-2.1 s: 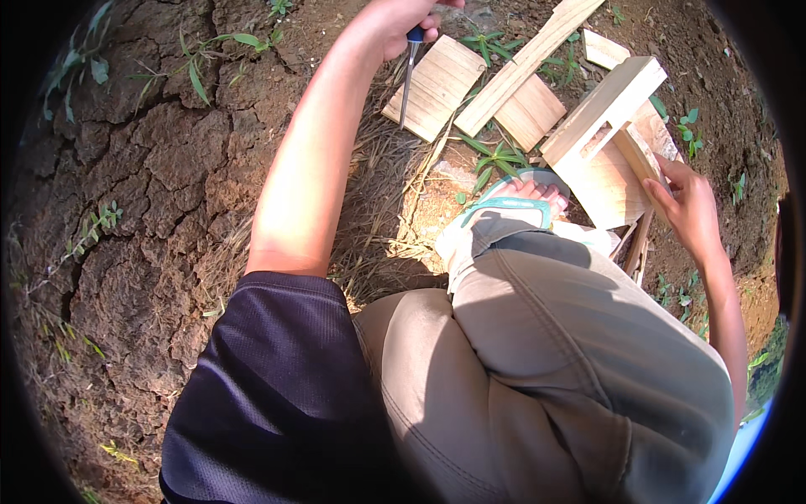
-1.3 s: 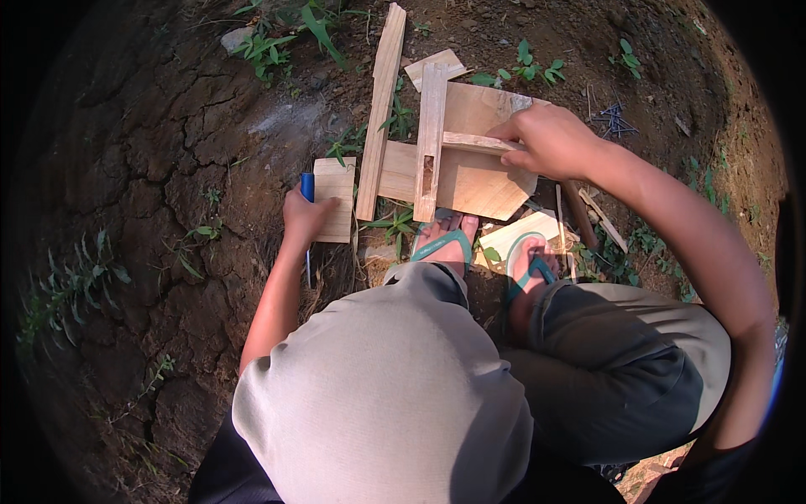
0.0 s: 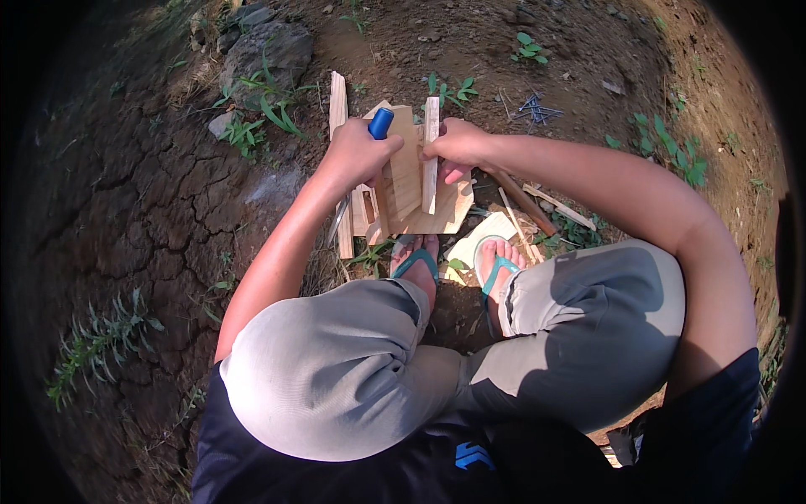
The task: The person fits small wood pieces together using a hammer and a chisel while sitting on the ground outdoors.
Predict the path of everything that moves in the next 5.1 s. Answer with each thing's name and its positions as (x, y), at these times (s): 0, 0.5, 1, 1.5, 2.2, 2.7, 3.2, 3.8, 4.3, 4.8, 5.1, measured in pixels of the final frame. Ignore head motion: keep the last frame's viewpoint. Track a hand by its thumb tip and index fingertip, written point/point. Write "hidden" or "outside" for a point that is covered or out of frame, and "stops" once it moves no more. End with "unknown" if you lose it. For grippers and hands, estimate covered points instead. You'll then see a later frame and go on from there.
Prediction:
blue-handled chisel: (379, 126) (368, 129) (367, 129) (310, 122) (274, 258) (307, 219) (344, 175) (349, 178) stops
short rectangular wood piece: (401, 164) (397, 151) (398, 153) (366, 148) (306, 256) stops
longer rectangular wood plank: (431, 155) (416, 152) (415, 158) (414, 163) (402, 162) stops
wood plank with angled end: (479, 238) (479, 238) (479, 238) (479, 238) (479, 238) (477, 248) (420, 217) (377, 171) (378, 171) (388, 171) (380, 171)
left hand: (398, 143)/(379, 151) (394, 133)/(380, 132) (401, 130)/(384, 130) (347, 130)/(334, 122) (292, 259)/(284, 248) (330, 206)/(326, 203) (369, 168)/(358, 163) stops
right hand: (423, 158)/(429, 150) (411, 159)/(420, 138) (405, 144)/(415, 138) (405, 152)/(414, 123) (510, 226)/(498, 217) (508, 235)/(497, 225) (461, 191)/(463, 179) (387, 201)/(400, 187) (382, 174)/(390, 123) (367, 153)/(384, 128) (366, 149)/(382, 122)

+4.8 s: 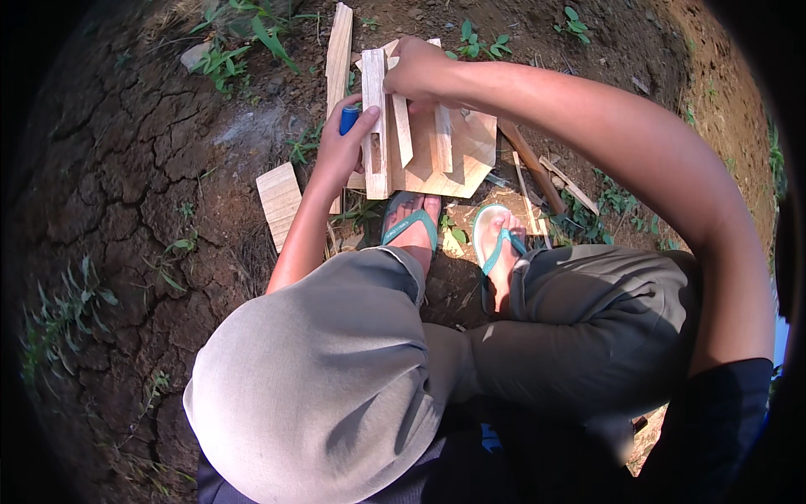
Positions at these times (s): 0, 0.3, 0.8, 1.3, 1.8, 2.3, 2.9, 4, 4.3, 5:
longer rectangular wood plank: (442, 123) (442, 123) (442, 123) (438, 104) (401, 104) (402, 102) (404, 102) (450, 112) (461, 111) (404, 115)
wood plank with angled end: (401, 116) (390, 115) stops
left hand: (378, 109)/(363, 102) (379, 109)/(364, 103) (393, 123)/(373, 109) (393, 123)/(374, 106) (392, 124)/(371, 106) (398, 122)/(372, 104) (394, 119)/(372, 103) (387, 119)/(369, 104) (388, 122)/(368, 105) (391, 129)/(367, 105)
right hand: (379, 92)/(399, 68) (377, 87)/(398, 62) (374, 85)/(400, 64) (429, 104)/(439, 106) (395, 106)/(406, 105) (388, 100)/(405, 101) (393, 100)/(407, 99) (452, 109)/(463, 107) (456, 110)/(467, 106) (373, 103)/(406, 110)

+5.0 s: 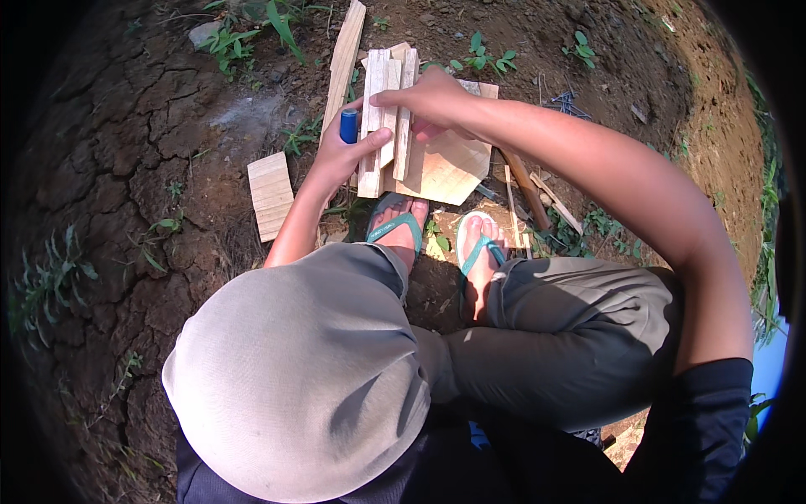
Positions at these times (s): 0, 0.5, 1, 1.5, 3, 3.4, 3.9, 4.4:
longer rectangular wood plank: (405, 117) (472, 128) (487, 136) (499, 133) (479, 144) stops
wood plank with angled end: (389, 113) (446, 131) (458, 138) (472, 130) (486, 136) (486, 136) (463, 141) (465, 137)
left hand: (392, 129)/(370, 103) (382, 115)/(374, 106) (383, 118)/(373, 105) (378, 116)/(372, 107) (356, 117)/(351, 109) (367, 116)/(361, 106) (370, 114)/(365, 106) unknown
right hand: (377, 102)/(408, 113) (444, 109)/(463, 107) (465, 121)/(477, 121) (477, 115)/(496, 112) (499, 60)/(494, 33) (504, 105)/(450, 106) (471, 131)/(462, 132) (474, 126)/(463, 128)

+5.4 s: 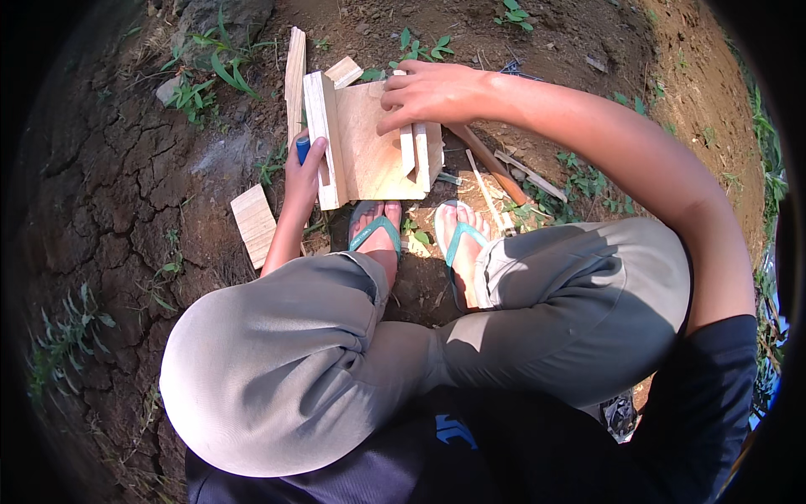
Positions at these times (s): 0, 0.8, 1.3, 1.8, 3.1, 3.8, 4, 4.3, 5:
wood plank with angled end: (407, 129) (404, 136) (399, 135) (373, 64) (415, 114) (420, 115) (434, 125) (434, 125) (464, 120)
right hand: (416, 114)/(384, 127) (394, 110)/(379, 123) (403, 110)/(384, 123) (397, 41)/(359, 33) (391, 94)/(434, 55) (406, 121)/(440, 72) (407, 120)/(443, 72) (404, 122)/(440, 74) (446, 103)/(444, 99)

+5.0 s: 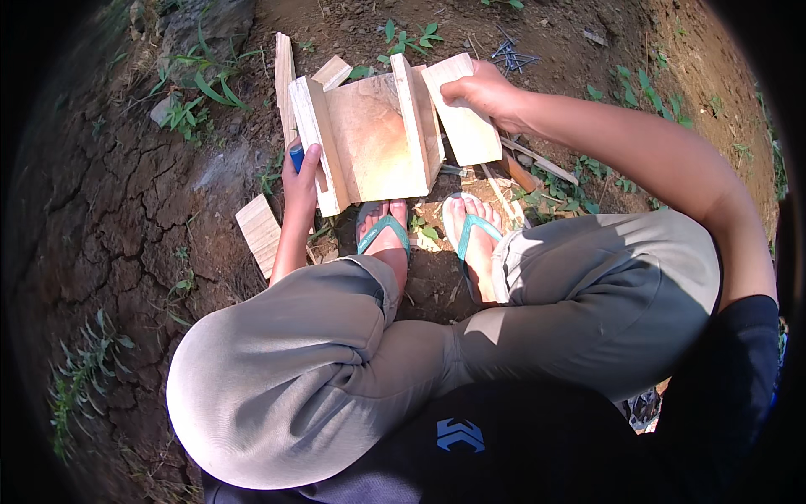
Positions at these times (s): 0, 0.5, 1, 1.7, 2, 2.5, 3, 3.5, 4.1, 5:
wood plank with angled end: (462, 110) (463, 92) (465, 45) (467, 37) (489, 60) (450, 105) (439, 106) (427, 105) (425, 104) (428, 112)
right hand: (442, 93)/(440, 88) (445, 79)/(437, 68) (444, 4)/(440, 12) (514, 52)/(494, 39) (522, 44)/(501, 39) (468, 64)/(447, 72) (455, 62)/(434, 69) (404, 71)/(410, 43) (405, 83)/(416, 53) (409, 94)/(412, 89)

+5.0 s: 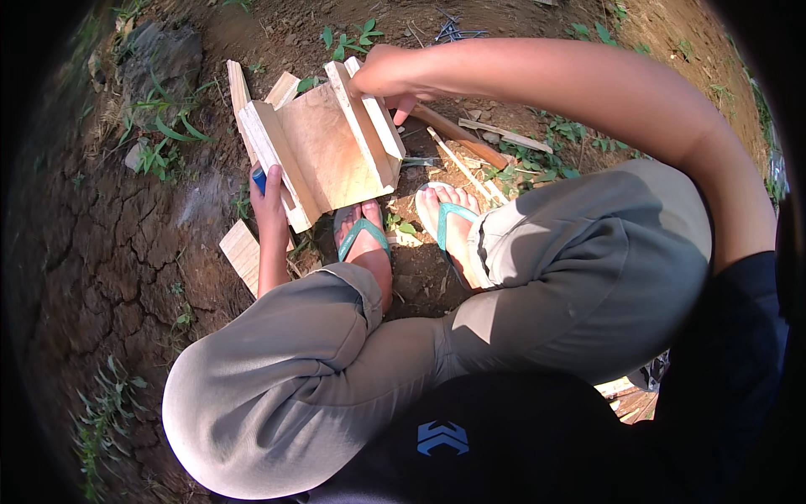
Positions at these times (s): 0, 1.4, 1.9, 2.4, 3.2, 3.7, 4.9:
blue-handled chisel: (259, 181) (257, 182) (259, 181) (268, 180) (271, 176) (270, 177) (280, 173)
wood plank with angled end: (377, 111) (375, 114) (379, 111) (381, 107) (389, 120) (389, 120) (166, 184)
left hand: (272, 165)/(269, 158) (271, 166)/(270, 159) (275, 165)/(271, 159) (281, 163)/(276, 154) (283, 160)/(277, 151) (281, 161)/(277, 152) (290, 159)/(286, 147)
right hand: (354, 97)/(360, 91) (349, 89)/(363, 100) (352, 89)/(368, 96) (354, 87)/(375, 95) (334, 109)/(295, 114) (333, 120)/(322, 131) (172, 158)/(150, 165)

